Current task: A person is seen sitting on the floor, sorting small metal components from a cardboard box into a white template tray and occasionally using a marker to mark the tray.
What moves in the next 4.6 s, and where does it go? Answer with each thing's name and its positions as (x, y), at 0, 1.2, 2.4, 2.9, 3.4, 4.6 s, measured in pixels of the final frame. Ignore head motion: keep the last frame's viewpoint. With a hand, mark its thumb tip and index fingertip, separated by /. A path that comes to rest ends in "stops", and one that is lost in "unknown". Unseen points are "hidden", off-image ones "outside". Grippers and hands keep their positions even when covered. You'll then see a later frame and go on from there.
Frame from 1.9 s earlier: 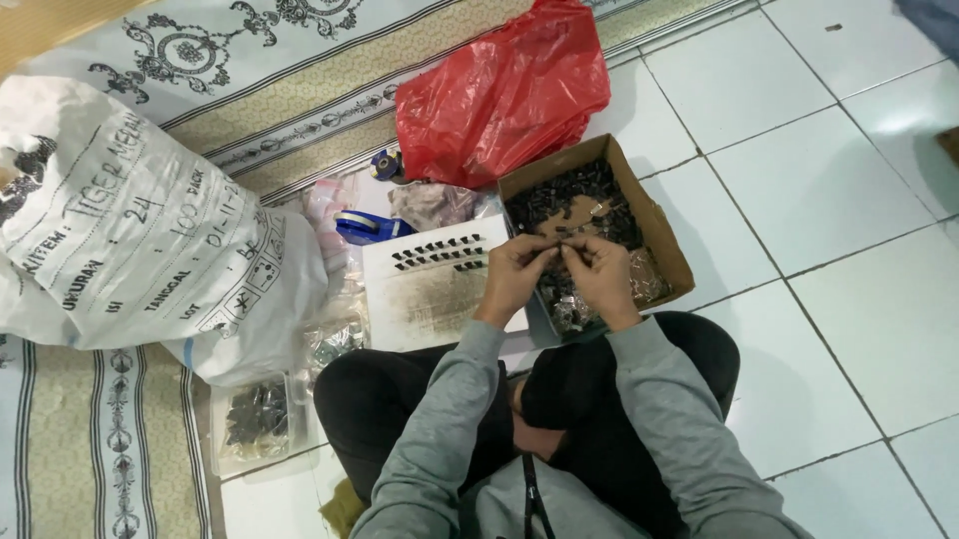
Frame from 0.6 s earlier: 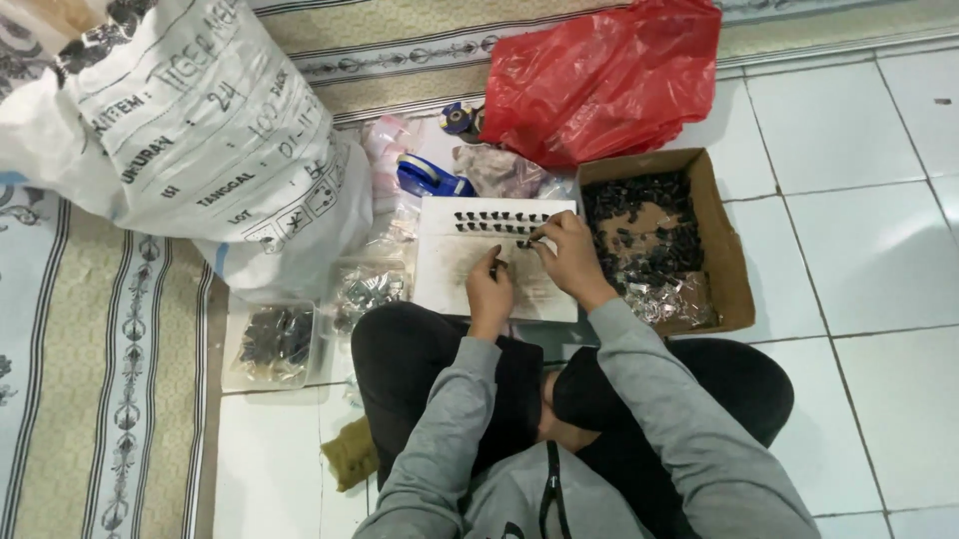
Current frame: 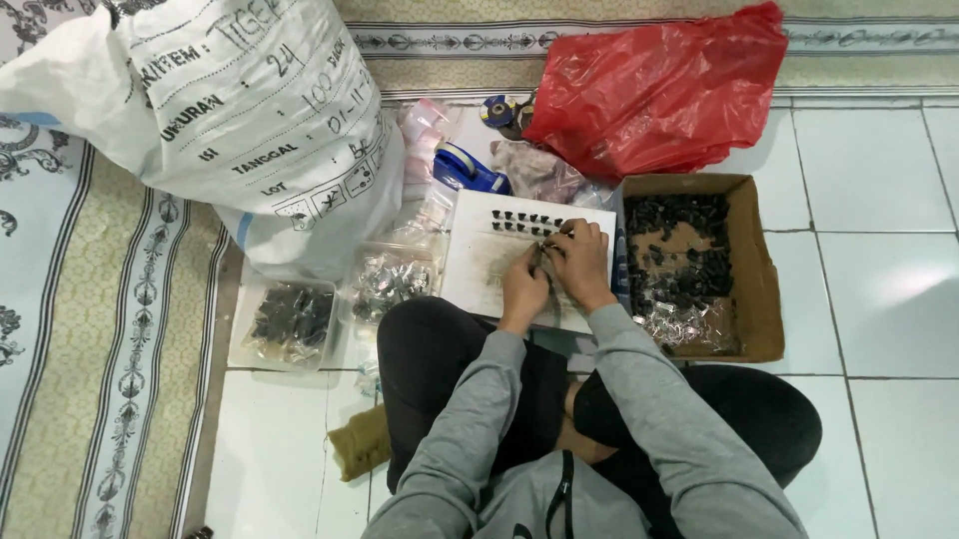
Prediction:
small black clip: hidden hidden hidden (651, 238) (689, 247) (676, 258)
left hand: (539, 271)/(534, 248) (661, 257)/(664, 246) (657, 240)/(658, 233) (640, 248)/(643, 238) (680, 250)/(673, 247) (665, 260)/(662, 256)
right hand: (548, 249)/(548, 247) (686, 264)/(686, 258) (653, 264)/(657, 265) (661, 238)/(662, 256) (702, 258)/(702, 250) (688, 264)/(690, 260)

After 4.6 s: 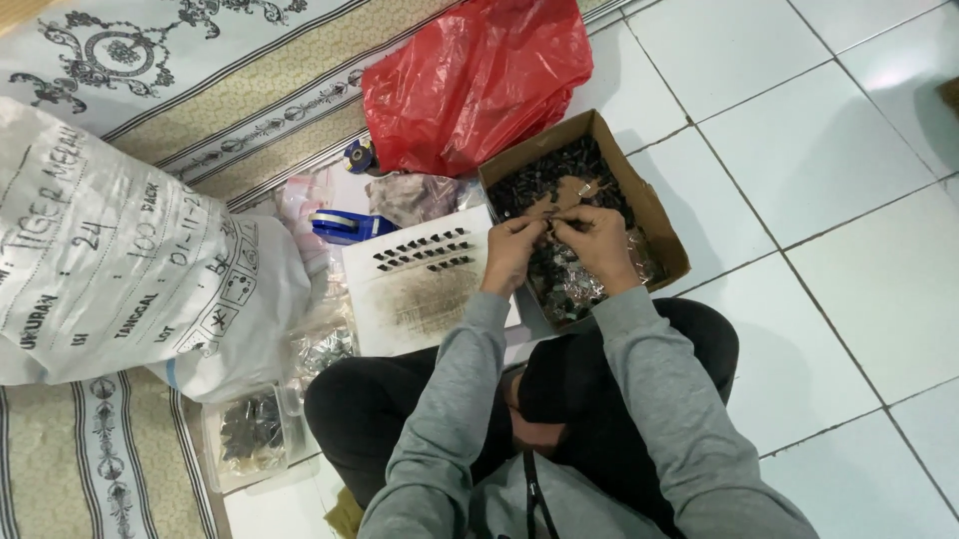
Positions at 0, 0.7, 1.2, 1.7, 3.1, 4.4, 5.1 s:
small black clip: (548, 219) (548, 216) (549, 214) hidden (549, 203) (553, 210) (412, 261)
left hand: (544, 223)/(543, 219) (543, 224)/(542, 220) (544, 220)/(545, 214) (541, 198)/(541, 202) (548, 217)/(552, 199) (546, 218)/(550, 205) (392, 286)/(392, 267)
right hand: (554, 222)/(556, 217) (547, 225)/(554, 215) (551, 218)/(555, 210) (579, 223)/(574, 216) (561, 203)/(561, 209) (559, 212)/(558, 214) (434, 260)/(430, 251)

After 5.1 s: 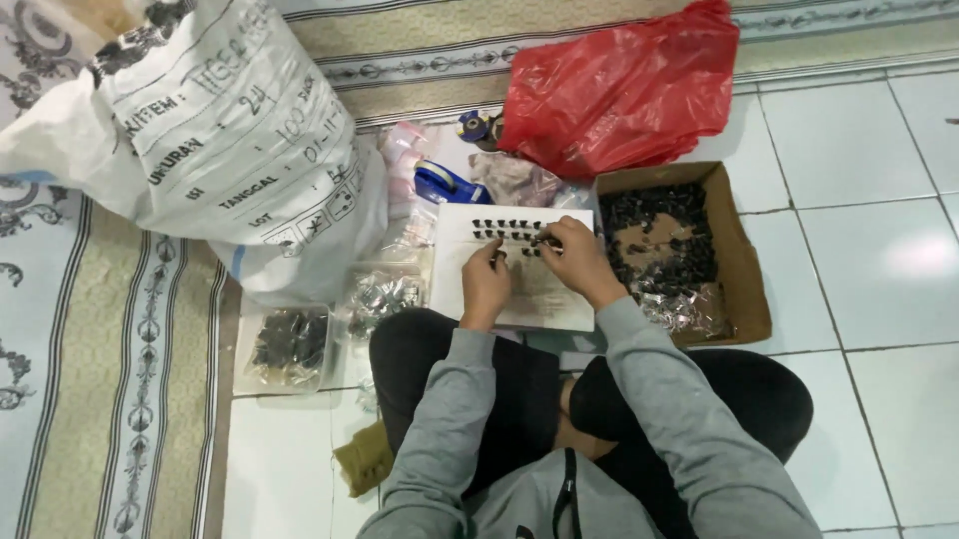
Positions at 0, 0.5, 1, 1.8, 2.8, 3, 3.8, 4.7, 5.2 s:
small black clip: (539, 240) (506, 248) (506, 246) (522, 259) stops
small black clip: hidden hidden hidden hidden hidden hidden (671, 227) (663, 257) (668, 276)
left hand: (498, 258)/(499, 241) (502, 272)/(499, 250) (506, 261)/(503, 248) (665, 282)/(668, 275) (666, 265)/(657, 260) (667, 262)/(659, 255) (658, 235)/(655, 227) (653, 265)/(652, 249) (650, 280)/(651, 269)
right hand: (544, 248)/(542, 239) (516, 253)/(515, 246) (515, 256)/(512, 242) (701, 269)/(696, 268) (688, 272)/(683, 279) (675, 260)/(674, 265) (674, 265)/(668, 271) (680, 253)/(684, 244) (665, 279)/(668, 271)

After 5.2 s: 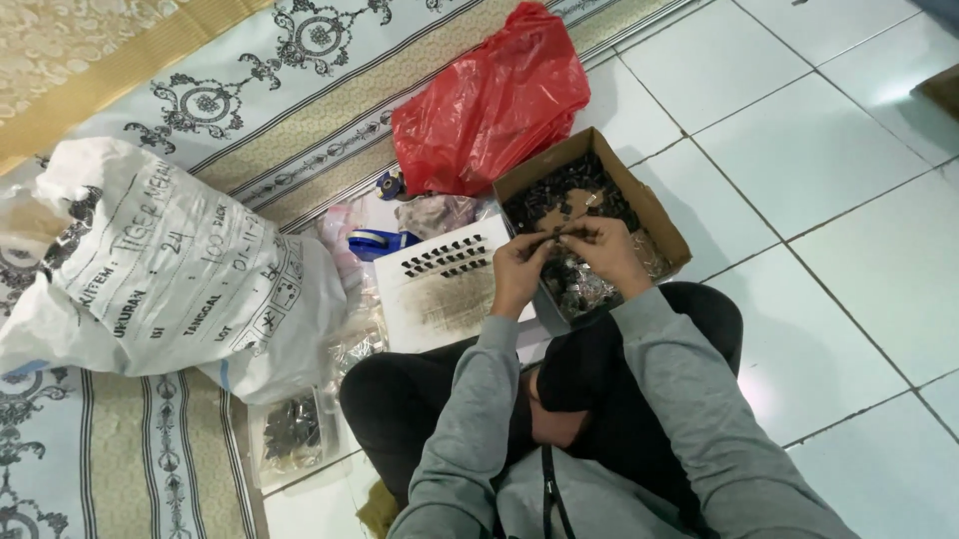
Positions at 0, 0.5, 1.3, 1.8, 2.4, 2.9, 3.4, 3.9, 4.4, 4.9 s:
small black clip: (556, 234) (557, 237) (566, 229) (458, 263) (424, 276) (428, 277) (436, 275) stops
left hand: (549, 244)/(548, 234) (553, 244)/(552, 237) (561, 237)/(560, 227) (452, 279)/(451, 263) (423, 300)/(418, 282) (427, 297)/(423, 281) (438, 292)/(427, 277) (466, 284)/(466, 271) (555, 229)/(554, 238) (543, 234)/(543, 230)
right hand: (563, 238)/(564, 230) (563, 243)/(562, 238) (569, 235)/(572, 228) (474, 264)/(469, 257) (435, 276)/(433, 274) (439, 279)/(433, 272) (536, 215)/(537, 209) (604, 247)/(603, 249) (561, 224)/(567, 223) (583, 232)/(588, 229)

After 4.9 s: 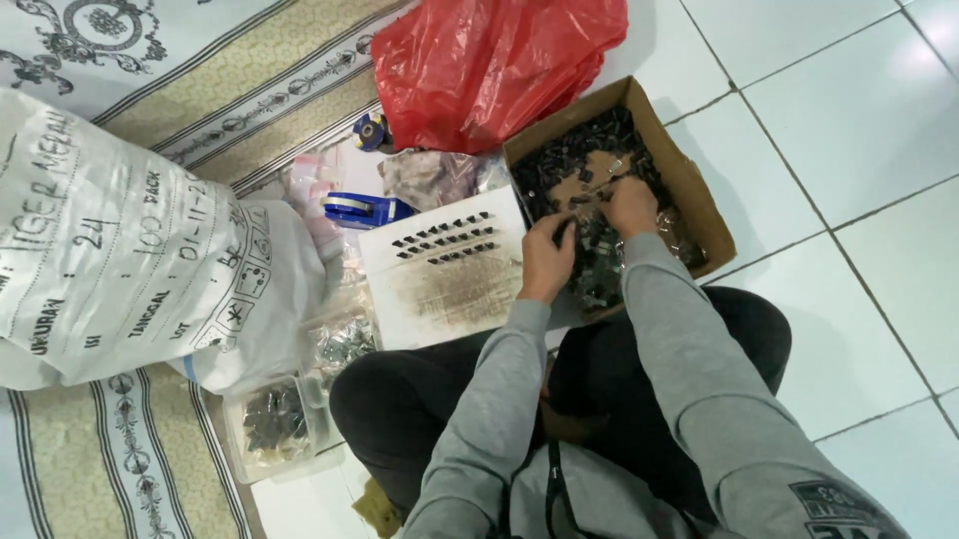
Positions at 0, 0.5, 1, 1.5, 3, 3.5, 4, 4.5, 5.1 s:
small black clip: hidden hidden (582, 203) (598, 212) (596, 234) (595, 214) (594, 214) (448, 251) (426, 263)
left hand: (571, 221)/(569, 212) (570, 219)/(567, 212) (576, 216)/(574, 203) (591, 226)/(589, 213) (594, 242)/(595, 235) (590, 221)/(589, 217) (585, 229)/(589, 216) (404, 301)/(399, 282) (413, 302)/(407, 278)
right hand: (605, 202)/(610, 198) (605, 185)/(610, 186) (616, 192)/(617, 179) (614, 222)/(616, 210) (612, 251)/(610, 240) (605, 232)/(604, 220) (601, 226)/(601, 214) (444, 260)/(437, 255) (427, 267)/(421, 266)

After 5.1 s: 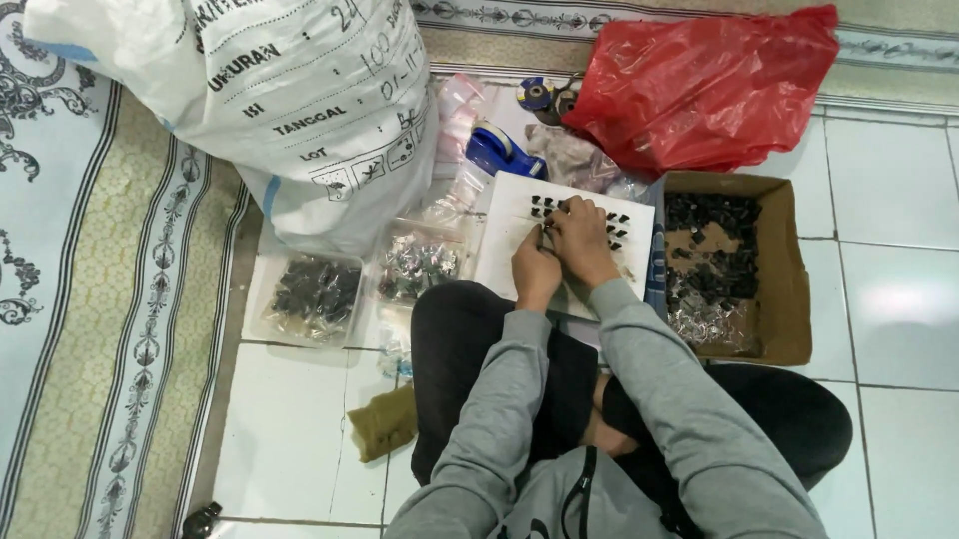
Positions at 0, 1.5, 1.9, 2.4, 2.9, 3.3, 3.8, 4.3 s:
left hand: (542, 250)/(540, 227) (732, 312)/(736, 306) (763, 266)/(771, 254) (753, 246)/(747, 236) (750, 242)/(745, 235) (758, 255)/(756, 247) (766, 274)/(766, 267) (768, 268)/(766, 261)
right hand: (554, 229)/(552, 225) (747, 282)/(741, 291) (743, 265)/(746, 259) (719, 264)/(734, 265) (752, 250)/(748, 249) (783, 248)/(768, 244) (787, 275)/(778, 268) (805, 280)/(790, 288)

